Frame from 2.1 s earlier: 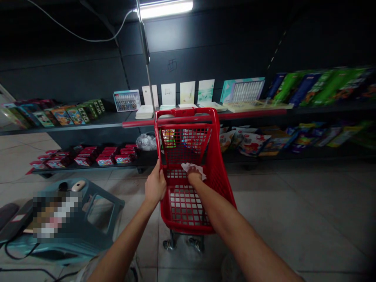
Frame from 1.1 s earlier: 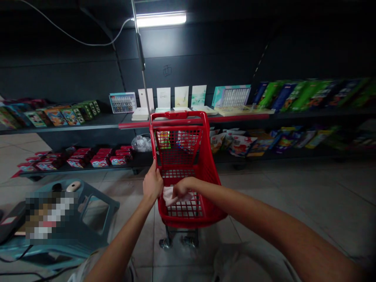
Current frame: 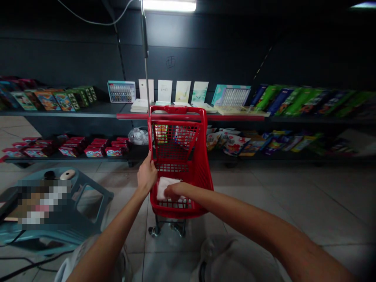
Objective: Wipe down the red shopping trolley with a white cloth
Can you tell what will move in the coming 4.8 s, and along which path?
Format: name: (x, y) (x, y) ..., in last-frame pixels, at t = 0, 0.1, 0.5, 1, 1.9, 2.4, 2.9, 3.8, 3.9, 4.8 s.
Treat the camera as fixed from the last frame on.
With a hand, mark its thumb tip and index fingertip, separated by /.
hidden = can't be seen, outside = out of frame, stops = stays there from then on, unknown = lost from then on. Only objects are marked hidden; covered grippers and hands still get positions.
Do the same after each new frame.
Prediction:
red shopping trolley: (178, 163) (178, 163) (177, 164) (171, 169) (165, 166) (172, 165) (177, 160) (178, 157) (179, 157) (181, 155)
white cloth: hidden (161, 194) (172, 202) (192, 158) (193, 160) (194, 161) (189, 159) (210, 150) (210, 151) (184, 171)
left hand: (152, 161)/(151, 151) (152, 161)/(152, 151) (152, 161)/(151, 150) (149, 164)/(146, 150) (178, 208)/(171, 210) (167, 201)/(157, 206) (155, 186)/(152, 189) (142, 173)/(143, 173) (141, 173)/(143, 173) (146, 175)/(146, 176)

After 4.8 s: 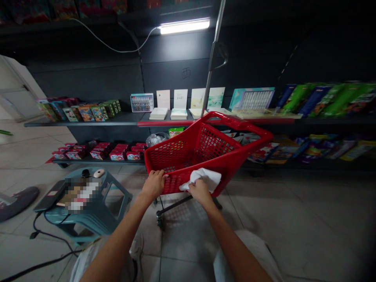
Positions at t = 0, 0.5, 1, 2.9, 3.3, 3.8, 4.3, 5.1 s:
white cloth: (202, 172) (190, 181) (172, 183) (219, 181) (199, 183) (179, 184) (208, 177) (246, 165)
left hand: (166, 175)/(165, 176) (168, 174)/(165, 174) (164, 172)/(159, 170) (168, 173)/(165, 164) (168, 172)/(166, 164) (167, 180)/(163, 161) (164, 175)/(164, 159) (166, 167)/(163, 155)

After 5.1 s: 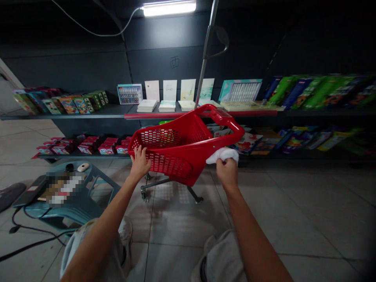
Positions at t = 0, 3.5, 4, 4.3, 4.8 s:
red shopping trolley: (182, 147) (175, 149) (175, 149) (175, 149) (165, 151)
white cloth: (223, 155) hidden (181, 152) (179, 157) (216, 135)
left hand: (149, 159)/(147, 148) (192, 174)/(193, 163) (188, 172)/(186, 166) (177, 175)/(174, 169) (132, 170)/(148, 173)

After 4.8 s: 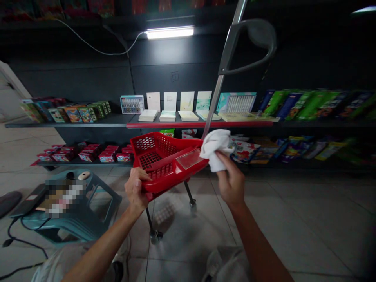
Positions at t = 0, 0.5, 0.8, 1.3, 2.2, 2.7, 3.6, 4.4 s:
red shopping trolley: (167, 161) (155, 166) (151, 166) (159, 167) (168, 164) (163, 163) (166, 160) (164, 159)
white cloth: (216, 147) (168, 155) (188, 156) (197, 153) (217, 145) (187, 156) (180, 154) (195, 155)
left hand: (136, 181)/(151, 183) (110, 178)/(116, 183) (99, 176)/(106, 183) (103, 172)/(108, 180) (167, 189)/(178, 176) (179, 192)/(179, 191) (139, 163)/(140, 159) (136, 160)/(120, 146)
right hand: (219, 166)/(216, 152) (179, 169)/(169, 161) (200, 160)/(194, 154) unknown

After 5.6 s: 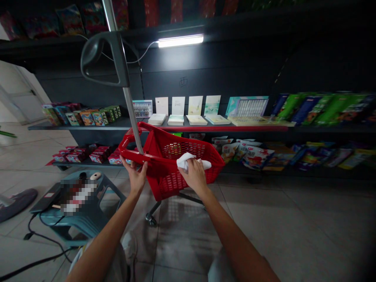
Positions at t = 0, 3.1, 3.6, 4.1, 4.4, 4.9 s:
white cloth: (190, 162) (167, 185) (176, 178) (185, 171) (191, 167) (185, 157)
left hand: (147, 162)/(124, 155) (155, 165)/(154, 163) (164, 172)/(157, 164) (162, 173)/(159, 164) (165, 174)/(160, 164) (164, 176)/(160, 167)
right hand: (181, 167)/(185, 160) (157, 187)/(154, 184) unknown

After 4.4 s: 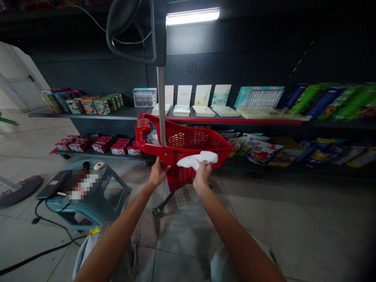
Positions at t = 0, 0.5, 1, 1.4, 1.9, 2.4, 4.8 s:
red shopping trolley: (182, 152) (183, 154) (181, 154) (181, 155) (176, 154) (173, 155) (182, 164)
white cloth: (197, 160) (193, 148) (194, 151) (204, 154) (214, 158) (214, 161) (204, 191)
left hand: (170, 166)/(166, 156) (170, 168)/(166, 158) (165, 169)/(162, 159) (159, 167)/(157, 157) (151, 164)/(149, 156) (145, 160)/(139, 155) (177, 175)/(160, 161)
right hand: (203, 161)/(200, 157) (197, 161)/(191, 150) (197, 161)/(193, 152) (206, 163)/(204, 155) (217, 167)/(215, 159) (216, 170)/(214, 163) (213, 186)/(210, 187)

